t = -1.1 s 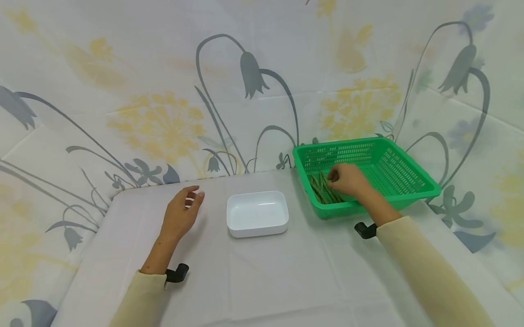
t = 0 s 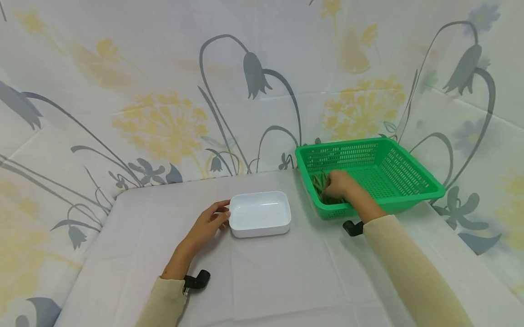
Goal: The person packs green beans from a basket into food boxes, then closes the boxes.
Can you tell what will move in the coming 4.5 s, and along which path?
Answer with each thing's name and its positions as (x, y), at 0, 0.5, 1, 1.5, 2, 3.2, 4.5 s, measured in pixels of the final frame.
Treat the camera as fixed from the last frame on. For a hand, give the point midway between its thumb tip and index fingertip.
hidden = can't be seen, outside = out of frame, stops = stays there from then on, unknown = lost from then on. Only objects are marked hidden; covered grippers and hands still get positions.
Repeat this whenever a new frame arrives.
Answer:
green bean: hidden (329, 184) (322, 170) (318, 161) (288, 161) (254, 201) (259, 212)
right hand: (327, 195) (330, 187) (328, 175) (325, 168) (300, 172) (266, 208) (270, 213)

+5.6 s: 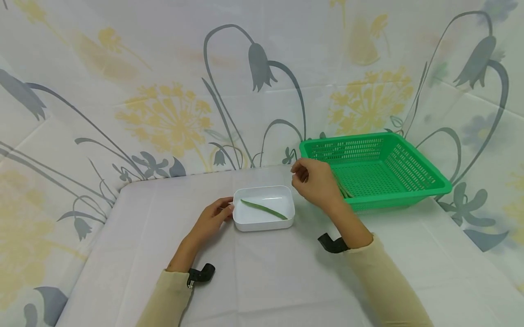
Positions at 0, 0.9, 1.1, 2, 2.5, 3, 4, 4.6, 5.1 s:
green bean: hidden hidden hidden hidden (328, 183) (328, 171) (313, 167) (277, 179) (266, 193)
right hand: (296, 175) (327, 172) (327, 176) (326, 187) (327, 183) (333, 177) (319, 169) (290, 184) (277, 196)

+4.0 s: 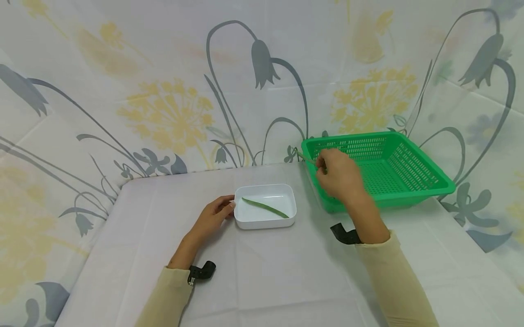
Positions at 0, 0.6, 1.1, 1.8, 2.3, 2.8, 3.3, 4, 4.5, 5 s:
green bean: (315, 165) (279, 178) (268, 192) (264, 202) (265, 204) (269, 204) stops
right hand: (322, 168) (292, 182) (278, 195) (271, 201) (273, 204) (277, 199) (296, 179) (332, 165) (344, 173) (343, 183)

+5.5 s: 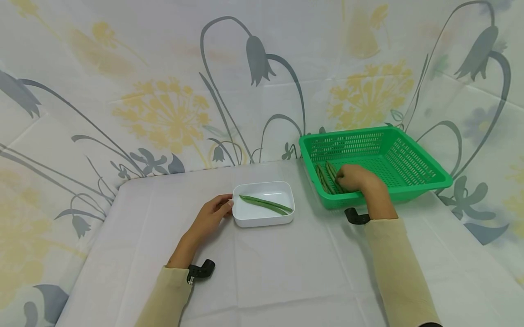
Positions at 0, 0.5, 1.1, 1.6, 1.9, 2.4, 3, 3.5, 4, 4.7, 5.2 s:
green bean: hidden (336, 180) (336, 180) (337, 168) (333, 162) (308, 164) (274, 178) (262, 191) (259, 199) (261, 201) (265, 202)
right hand: (337, 181) (337, 183) (336, 181) (338, 168) (337, 163) (318, 166) (289, 182) (275, 195) (269, 200) (270, 204) (272, 200)

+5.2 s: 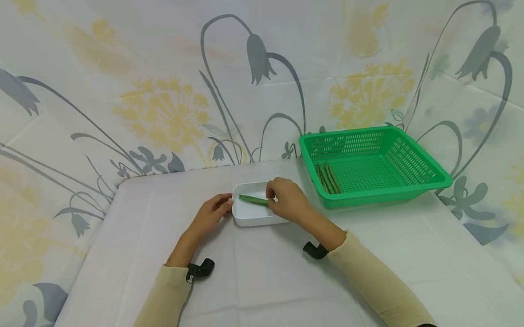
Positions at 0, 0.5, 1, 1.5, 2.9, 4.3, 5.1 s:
green bean: hidden hidden hidden hidden (327, 180) (323, 158) (291, 165)
right hand: (272, 199) (290, 177) (319, 161) (335, 163) (326, 188) (329, 160) (303, 170)

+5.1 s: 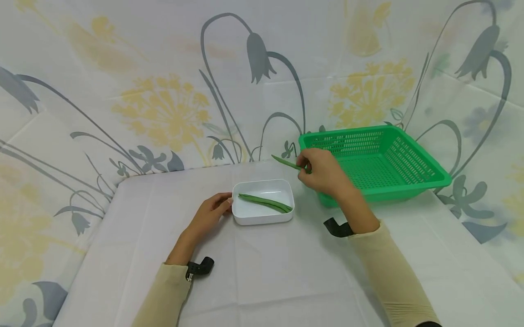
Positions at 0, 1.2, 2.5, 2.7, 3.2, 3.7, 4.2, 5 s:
green bean: (291, 164) (261, 196) (264, 199) stops
right hand: (303, 169) (269, 197) (269, 200) (271, 197) (287, 176) (309, 160) (326, 159) (333, 173)

